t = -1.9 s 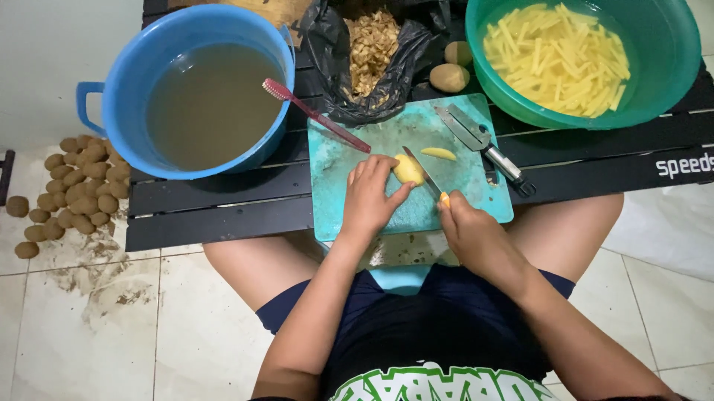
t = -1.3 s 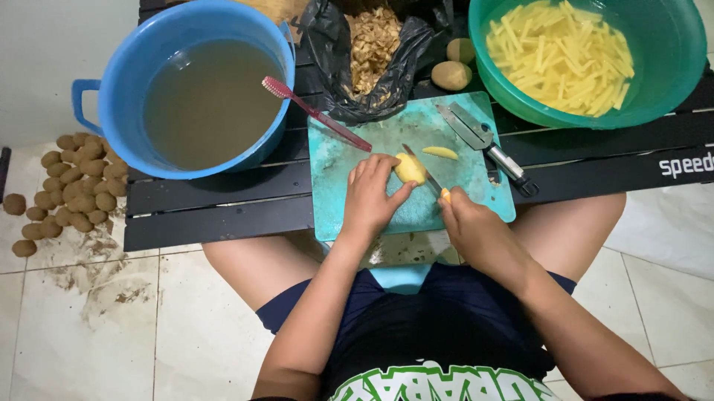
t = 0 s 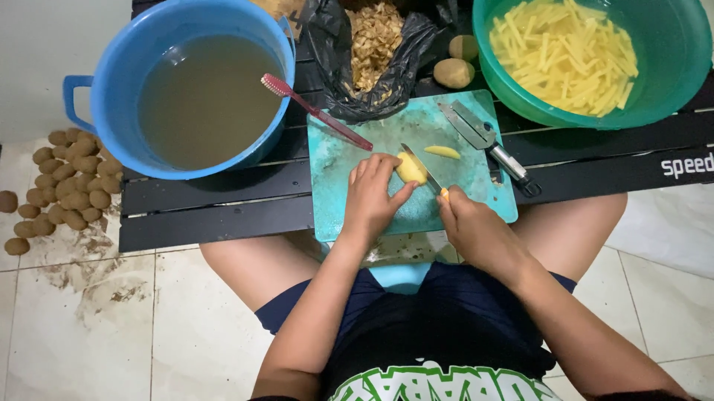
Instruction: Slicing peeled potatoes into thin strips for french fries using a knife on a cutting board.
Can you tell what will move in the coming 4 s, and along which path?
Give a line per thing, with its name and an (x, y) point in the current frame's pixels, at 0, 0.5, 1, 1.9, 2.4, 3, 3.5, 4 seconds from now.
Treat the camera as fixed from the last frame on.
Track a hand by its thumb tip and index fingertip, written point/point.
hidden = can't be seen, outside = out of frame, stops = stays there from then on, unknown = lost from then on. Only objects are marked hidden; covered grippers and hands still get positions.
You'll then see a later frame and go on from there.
knife with orange handle: (435, 184) (432, 185) (437, 193) (434, 185) (432, 188) (430, 189) (442, 206) (468, 198)
right hand: (441, 203)/(449, 201) (436, 202)/(445, 202) (442, 208)/(451, 217) (436, 199)/(451, 213) (437, 200)/(446, 209) (434, 202)/(444, 207) (448, 224)/(458, 230) (473, 209)/(477, 228)

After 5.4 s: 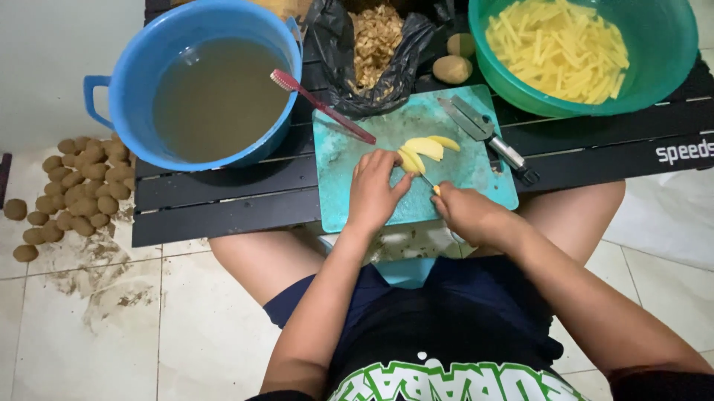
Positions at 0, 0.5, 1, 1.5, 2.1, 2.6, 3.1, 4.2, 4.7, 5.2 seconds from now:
knife with orange handle: (431, 184) (468, 207) (446, 197) (422, 191) (415, 190) (417, 193) (440, 208) (473, 191) (465, 187) (453, 190)
peeled potato piece: (407, 163) (408, 165) (392, 170) (395, 171) (394, 172) (395, 173) (396, 175) (386, 173) (402, 164) (394, 164)
small thin potato slice: hidden hidden hidden hidden hidden hidden (412, 172) (426, 158) stops
left hand: (414, 178)/(400, 165) (408, 179)/(407, 155) (405, 174)/(390, 164) (395, 178)/(389, 175) (395, 178)/(389, 173) (401, 173)/(389, 172) (399, 173)/(387, 169) (381, 182)/(386, 156) (403, 178)/(396, 165) (406, 173)/(400, 155)
right hand: (442, 196)/(447, 204) (480, 221)/(485, 238) (452, 213)/(453, 219) (428, 202)/(430, 203) (421, 202)/(430, 205) (424, 208)/(433, 209) (446, 223)/(457, 240) (482, 204)/(483, 225) (471, 203)/(474, 214) (459, 206)/(458, 217)

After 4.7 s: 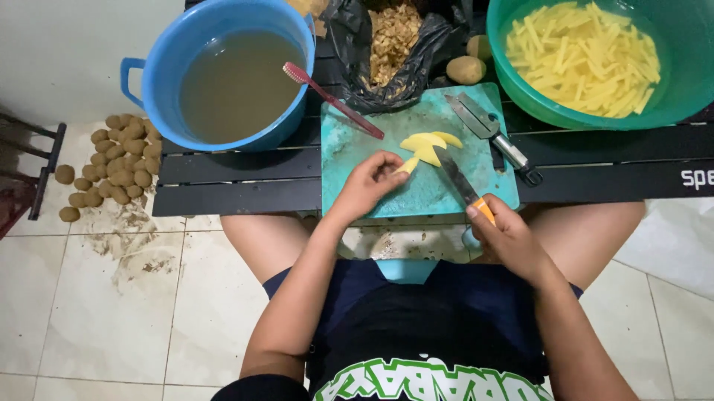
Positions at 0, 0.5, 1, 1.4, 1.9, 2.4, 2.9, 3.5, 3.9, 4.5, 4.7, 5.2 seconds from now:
knife with orange handle: (470, 194) (456, 195) (436, 213) (428, 215) (434, 208) (443, 205) (440, 207) (426, 211) (427, 211) (426, 211) (424, 199) (427, 212)
peeled potato piece: (407, 166) (398, 165) (400, 183) (398, 185) (398, 184) (406, 188) (391, 174) (395, 183) (392, 181) (390, 183) (395, 184) (390, 184)
left hand: (406, 180)/(402, 166) (409, 175)/(404, 157) (408, 193)/(402, 178) (409, 193)/(401, 179) (401, 200)/(395, 170) (400, 201)/(402, 179) (390, 177)/(400, 170) (397, 179)/(403, 165) (391, 177)/(382, 159) (389, 179)/(375, 163) stops
right hand: (474, 211)/(476, 222) (460, 212)/(459, 224) (451, 235)/(449, 227) (437, 240)/(437, 229) (442, 231)/(444, 223) (449, 223)/(448, 216) (448, 224)/(447, 217) (435, 235)/(440, 220) (436, 235)/(441, 222) (434, 234)/(440, 219) (429, 221)/(437, 205) (436, 234)/(442, 219)

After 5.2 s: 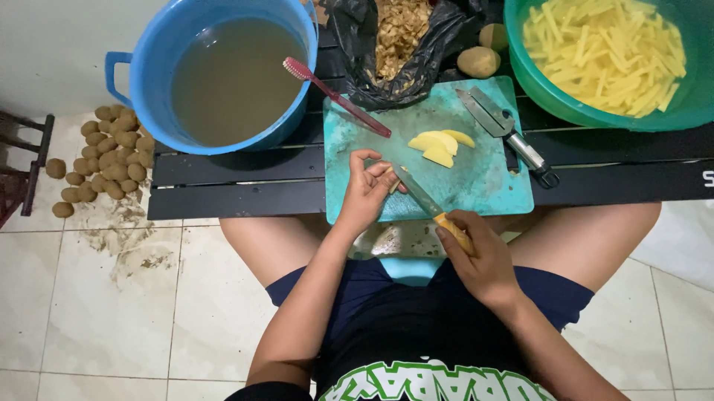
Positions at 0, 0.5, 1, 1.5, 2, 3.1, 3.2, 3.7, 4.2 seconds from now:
knife with orange handle: (433, 209) (432, 210) (429, 210) (428, 206) (447, 177) (459, 188) (462, 187) (476, 171) (456, 188)
peeled potato piece: (394, 179) (394, 179) (391, 184) (393, 185) (397, 180) (373, 163) (374, 163) (394, 161) (408, 166)
left hand: (394, 174)/(378, 158) (394, 174)/(380, 158) (389, 175)/(375, 162) (394, 177)/(378, 161) (395, 180)/(376, 164) (370, 163)/(366, 148) (371, 163)/(369, 150) (393, 166)/(392, 159) (402, 180)/(392, 164)
right hand: (443, 232)/(449, 216) (442, 233)/(448, 217) (439, 229)/(444, 214) (435, 226)/(443, 211) (456, 199)/(460, 189) (475, 212)/(474, 197) (475, 211)/(475, 198) (491, 194)/(490, 182) (472, 210)/(469, 189)

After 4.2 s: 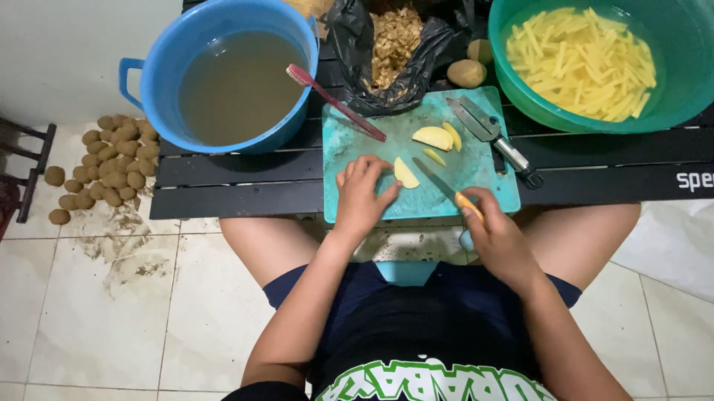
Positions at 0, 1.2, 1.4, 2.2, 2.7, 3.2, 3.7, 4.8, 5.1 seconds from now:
knife with orange handle: (452, 194) (430, 172) (430, 174) (444, 198) (458, 185) (432, 176) (444, 197) (431, 182) (440, 197)
left hand: (399, 186)/(390, 170) (417, 182)/(404, 168) (417, 180)/(403, 166) (415, 183)/(403, 164) stops
right hand: (467, 214)/(464, 195) (438, 193)/(431, 162) (438, 195)/(430, 166) (475, 222)/(444, 197) (463, 202)/(457, 188) (444, 192)/(430, 177) (471, 217)/(445, 191) (459, 206)/(435, 177) (477, 221)/(456, 214)

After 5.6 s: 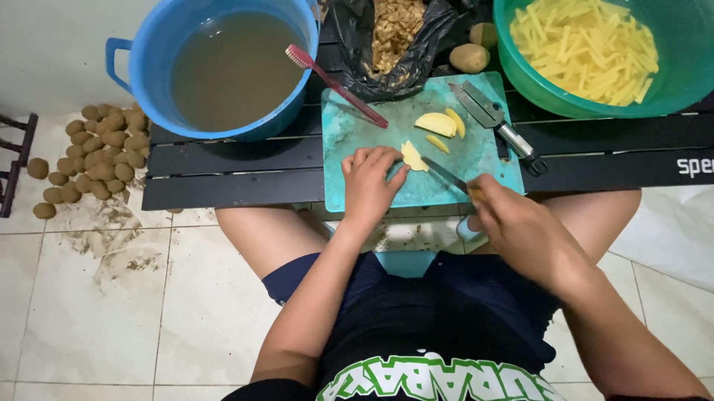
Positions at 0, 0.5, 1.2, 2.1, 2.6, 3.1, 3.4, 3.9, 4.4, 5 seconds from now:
knife with orange handle: (463, 186) (436, 179) (449, 180) (430, 190) (429, 189) (453, 210) (477, 175) (456, 178) (473, 179) (686, 160)
peeled potato piece: (413, 157) (411, 158) (414, 161) (408, 166) (408, 165) (408, 164) (408, 160) (415, 166) (434, 159) (565, 38)
left hand: (407, 170)/(401, 158) (408, 166)/(403, 164) (406, 169)/(406, 163) (403, 172)/(396, 170) (402, 173)/(396, 171) (401, 173)/(395, 170) (401, 171)/(398, 163) (405, 173)/(409, 162) (436, 171)/(434, 157) (565, 55)/(578, 30)
right hand: (478, 213)/(473, 192) (454, 194)/(437, 178) (465, 201)/(454, 184) (445, 211)/(437, 187) (436, 210)/(435, 201) (463, 232)/(456, 216) (503, 187)/(490, 177) (478, 180)/(466, 172) (498, 183)/(486, 172) outside

